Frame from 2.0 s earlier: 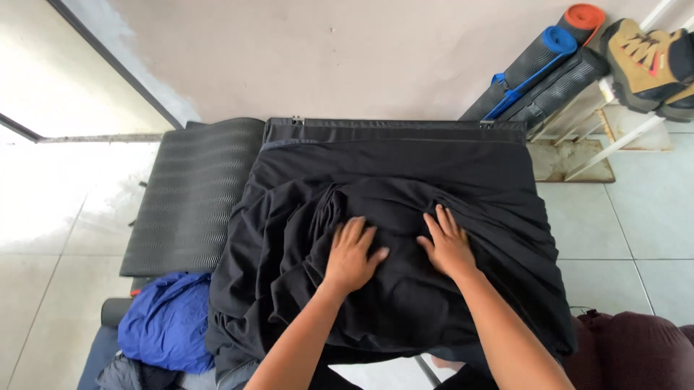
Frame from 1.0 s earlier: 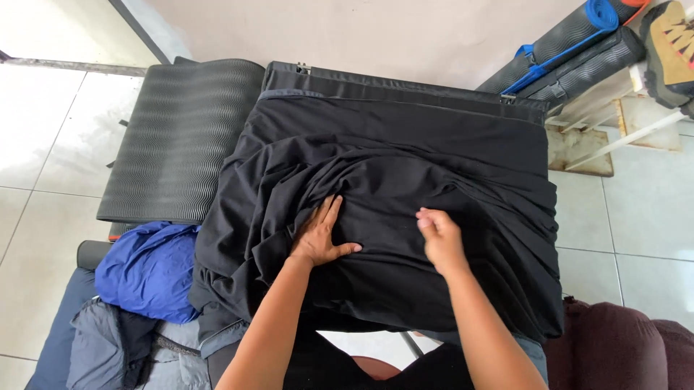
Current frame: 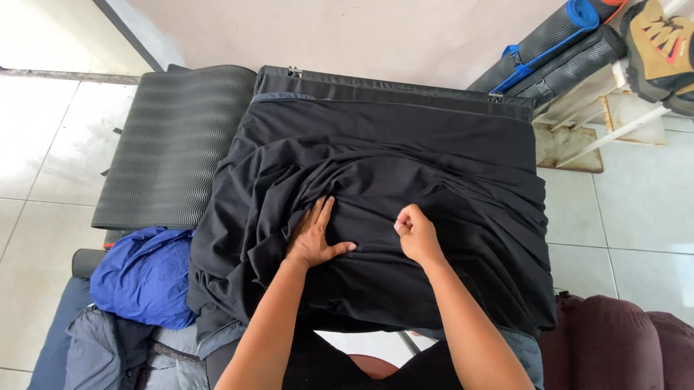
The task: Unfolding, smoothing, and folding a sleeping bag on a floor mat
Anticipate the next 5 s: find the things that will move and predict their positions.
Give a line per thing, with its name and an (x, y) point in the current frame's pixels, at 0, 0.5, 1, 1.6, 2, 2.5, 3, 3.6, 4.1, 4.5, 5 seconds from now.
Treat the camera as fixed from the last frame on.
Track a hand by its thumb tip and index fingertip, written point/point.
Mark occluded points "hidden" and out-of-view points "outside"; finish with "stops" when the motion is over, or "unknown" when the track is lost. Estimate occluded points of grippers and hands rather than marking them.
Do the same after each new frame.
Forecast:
black sleeping bag: (374, 222) (373, 221) (373, 227) (367, 242) (370, 211) (402, 190) (366, 222) (376, 221) (373, 220) (377, 213) (383, 219)
left hand: (353, 249)/(331, 198) (354, 248)/(331, 197) (351, 242)/(332, 201) (385, 310)/(390, 299) (319, 203)/(331, 189) (190, 137)/(191, 110) (120, 250)/(124, 235) (400, 208)/(396, 184) (294, 161)/(260, 146) (390, 221)/(364, 177) (379, 226)/(349, 186)
right hand: (397, 228)/(399, 223) (440, 232)/(452, 231) (469, 326)/(470, 278) (492, 338)/(502, 282) (537, 276)/(543, 261) (642, 208)/(644, 194) (555, 305)/(546, 279) (556, 328)/(541, 307) (555, 346)/(537, 323) (477, 210)/(493, 176) (415, 166)/(424, 146)

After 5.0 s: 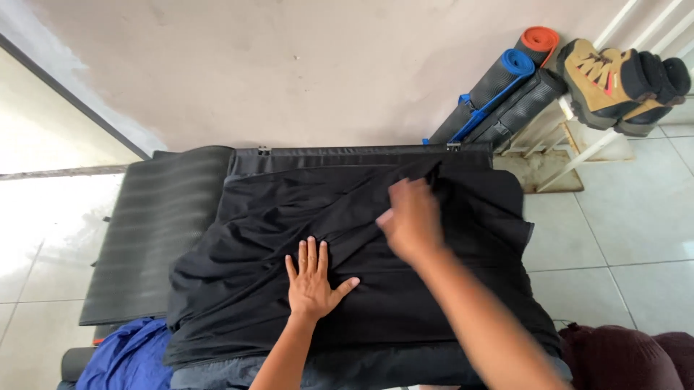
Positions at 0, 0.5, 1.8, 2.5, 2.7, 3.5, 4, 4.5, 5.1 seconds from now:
left hand: (358, 280)/(324, 242) (341, 275)/(306, 239) (334, 274)/(302, 240) (334, 270)/(304, 236) (342, 287)/(321, 253) (262, 263)/(264, 247) (292, 373)/(291, 361) (388, 315)/(375, 279) (362, 317)/(357, 280)
right hand: (383, 217)/(389, 195) (570, 235)/(586, 225) (504, 227)/(538, 223) (491, 332)/(501, 311) (508, 384)/(510, 359) (590, 252)/(601, 257) (555, 359)/(545, 345) (426, 334)/(422, 300) (371, 308)/(372, 270)

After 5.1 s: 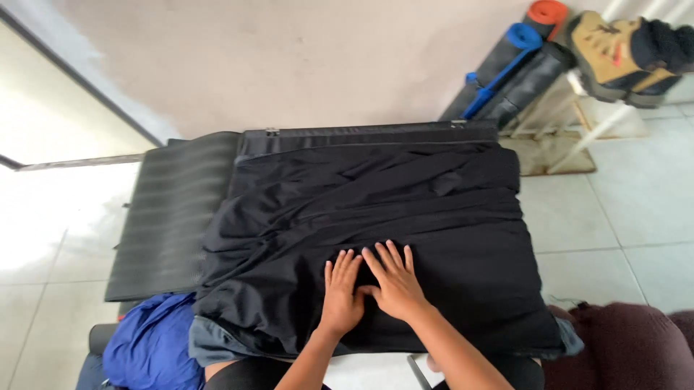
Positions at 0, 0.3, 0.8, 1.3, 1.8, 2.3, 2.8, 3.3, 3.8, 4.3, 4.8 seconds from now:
left hand: (362, 292)/(357, 256) (322, 292)/(307, 259) (327, 308)/(315, 263) (312, 282)/(302, 272) (361, 297)/(332, 254) (359, 316)/(333, 264) (359, 312)/(332, 262) (359, 375)/(351, 351) (344, 307)/(305, 264) (348, 311)/(304, 268) (346, 312)/(313, 269)
right hand: (370, 285)/(372, 248) (418, 262)/(421, 260) (478, 275)/(490, 263) (491, 329)/(491, 330) (387, 308)/(386, 282) (547, 277)/(574, 273) (409, 257)/(408, 258) (457, 371)/(458, 368) (349, 330)/(332, 294) (331, 277)/(326, 246) (375, 234)/(376, 233)

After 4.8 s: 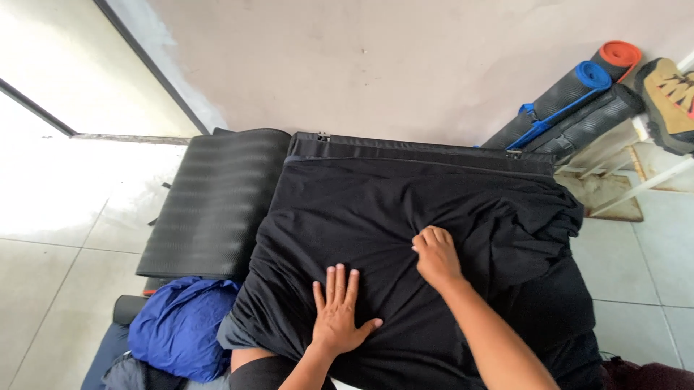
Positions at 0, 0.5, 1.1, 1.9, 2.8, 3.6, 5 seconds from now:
black sleeping bag: (418, 276) (416, 287) (415, 281) (408, 245) (404, 231) (406, 237) (421, 271)
left hand: (378, 321)/(352, 272) (339, 286)/(336, 265) (316, 249)/(314, 239) (325, 145)/(318, 125) (353, 204)/(329, 184) (355, 205)/(331, 183) (271, 259)/(251, 247)
right hand: (417, 246)/(419, 244) (638, 291)/(634, 293) (511, 252)/(512, 234) (433, 235)/(445, 218) (462, 149)/(482, 141) (387, 250)/(386, 220) (478, 294)/(483, 288)

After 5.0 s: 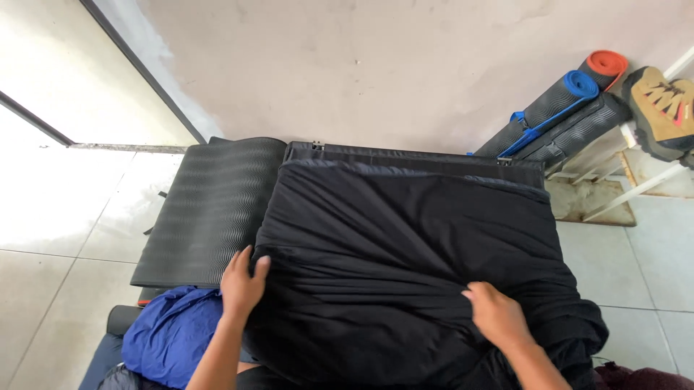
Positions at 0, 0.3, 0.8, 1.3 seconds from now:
black sleeping bag: (414, 276) (418, 297) (413, 297) (400, 275)
left hand: (266, 263)/(247, 250) (335, 290)/(332, 268) (330, 255)/(322, 245) (347, 249)/(322, 223)
right hand: (471, 300)/(476, 294) (594, 338)/(602, 341) (526, 305)/(531, 289) (413, 254)/(432, 234)

